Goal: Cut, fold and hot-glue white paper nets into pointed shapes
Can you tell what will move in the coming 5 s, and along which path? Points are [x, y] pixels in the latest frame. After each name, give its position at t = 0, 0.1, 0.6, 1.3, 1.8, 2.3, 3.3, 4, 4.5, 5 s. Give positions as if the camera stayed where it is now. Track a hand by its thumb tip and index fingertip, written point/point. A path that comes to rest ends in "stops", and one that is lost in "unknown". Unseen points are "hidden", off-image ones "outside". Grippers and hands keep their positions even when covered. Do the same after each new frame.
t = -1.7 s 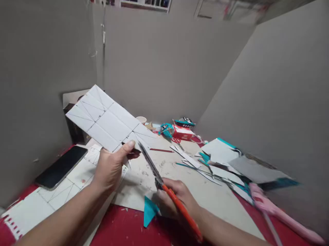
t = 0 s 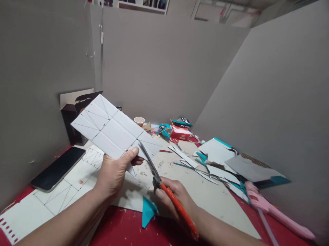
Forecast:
white paper net with drawn lines: [114, 131] [114, 131] [113, 130] [117, 132] [119, 132] [105, 124] [163, 145] [138, 122] [106, 105] [114, 110]
scissors with orange and green handles: [160, 183] [160, 183] [160, 183] [162, 183] [163, 183] [159, 183] hidden [186, 158] [160, 175] [162, 179]
left hand: [137, 149]/[136, 148] [137, 149]/[136, 148] [136, 147]/[135, 146] [134, 146]/[133, 144] [134, 144]/[132, 141] [123, 134]/[120, 131] [150, 161]/[155, 157] [150, 158]/[143, 153] [129, 140]/[125, 137] [134, 143]/[132, 139]

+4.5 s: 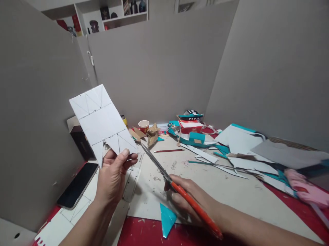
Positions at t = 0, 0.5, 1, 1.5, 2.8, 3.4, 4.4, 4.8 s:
white paper net with drawn lines: [101, 124] [110, 126] [111, 127] [112, 127] [115, 127] [119, 128] [123, 131] [123, 131]
scissors with orange and green handles: [170, 180] [171, 185] [172, 185] [173, 186] [172, 184] [173, 188] stops
left hand: [129, 151]/[124, 150] [134, 153]/[132, 149] [136, 154]/[133, 150] [136, 155]/[134, 148] [139, 157]/[136, 149] [142, 158]/[140, 152] [146, 163]/[143, 159] [147, 164]/[144, 160]
right hand: [168, 196]/[171, 196] [172, 200]/[175, 205] [171, 198]/[178, 206] [170, 196]/[182, 206] [172, 196]/[183, 202] [170, 195]/[183, 206] [169, 198]/[178, 205] [169, 197]/[181, 206]

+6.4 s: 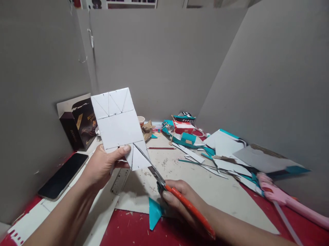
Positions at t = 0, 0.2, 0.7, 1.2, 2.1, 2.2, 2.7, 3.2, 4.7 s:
white paper net with drawn lines: [119, 129] [119, 130] [120, 130] [119, 129] [119, 129] [118, 129] [121, 132] [121, 132] [130, 140]
scissors with orange and green handles: [164, 184] [165, 185] [166, 185] [168, 185] [170, 189] [170, 190] [171, 188] [169, 183] [187, 156]
small white triangular paper offcut: hidden hidden [140, 160] [139, 163] [133, 172] [133, 173] [134, 173] [134, 168] [160, 169]
left hand: [131, 146]/[131, 141] [131, 147]/[131, 142] [131, 146]/[131, 141] [129, 148]/[128, 142] [124, 153]/[124, 148] [123, 154]/[123, 148] [123, 157]/[123, 155] [124, 153]/[125, 151] [149, 160]/[147, 162]
right hand: [162, 194]/[172, 204] [162, 194]/[174, 206] [167, 193]/[172, 211] [170, 190]/[187, 225] [173, 193]/[202, 234] [175, 193]/[200, 228] [175, 189]/[200, 221] [175, 188]/[174, 209] [171, 171]/[174, 170]

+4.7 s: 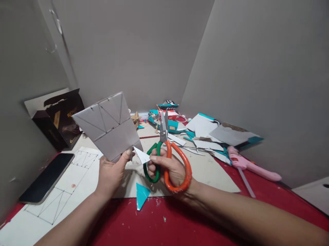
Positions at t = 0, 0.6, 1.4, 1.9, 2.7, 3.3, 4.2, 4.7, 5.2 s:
white paper net with drawn lines: [111, 133] [104, 129] [131, 141] [132, 142] [143, 149] [143, 148] [134, 166] [125, 184] [124, 192]
scissors with orange and green handles: [164, 141] [170, 134] [167, 144] [170, 144] [173, 141] [172, 141] [161, 151] [180, 131] [159, 144]
small white triangular paper offcut: [142, 156] [135, 167] stops
left hand: [130, 150]/[129, 153] [120, 143]/[119, 141] [135, 152]/[138, 152] [127, 149]/[129, 144] [142, 165]/[141, 160] [141, 166]/[141, 164] [122, 144]/[123, 139] [124, 151]/[127, 148] unknown
right hand: [149, 157]/[154, 156] [157, 148]/[162, 149] [152, 158]/[157, 155] [153, 157]/[158, 155] [157, 155]/[161, 152] [156, 154]/[161, 152] [150, 167]/[153, 162] [163, 139]/[163, 143] [153, 166]/[155, 160]

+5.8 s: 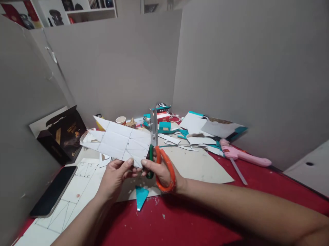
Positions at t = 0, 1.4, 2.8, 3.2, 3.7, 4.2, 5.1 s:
white paper net with drawn lines: [118, 142] [78, 129] [88, 133] [89, 133] [88, 133] [89, 134] [96, 133]
scissors with orange and green handles: [155, 146] [140, 172] stops
left hand: [133, 160]/[135, 164] [100, 147]/[100, 149] [109, 150]/[109, 152] [109, 149]/[110, 151] [109, 150]/[110, 150] [108, 149]/[110, 150] [114, 152]/[115, 156]
right hand: [142, 159]/[141, 159] [136, 185]/[143, 181] [136, 183]/[145, 186] [135, 182]/[144, 187] [137, 182]/[147, 187] [136, 181]/[149, 187] [137, 181]/[146, 186]

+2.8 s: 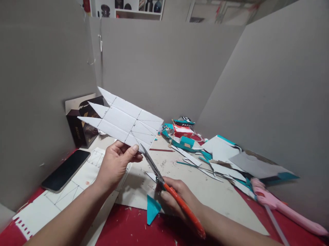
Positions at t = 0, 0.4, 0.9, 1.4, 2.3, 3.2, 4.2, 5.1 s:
white paper net with drawn lines: [123, 122] [123, 123] [123, 123] [124, 124] [131, 125] [129, 124] [133, 129] [133, 132]
left hand: [141, 146]/[138, 149] [141, 146]/[139, 148] [141, 147]/[140, 147] [140, 146]/[139, 147] [146, 152]/[144, 155] [139, 145]/[138, 150] [143, 149]/[142, 156] [143, 149]/[144, 160]
right hand: [160, 192]/[164, 198] [160, 191]/[163, 199] [159, 191]/[165, 199] [158, 190]/[168, 200] [160, 190]/[166, 198] [160, 193]/[168, 203] [160, 189]/[170, 200] [159, 189]/[169, 200]

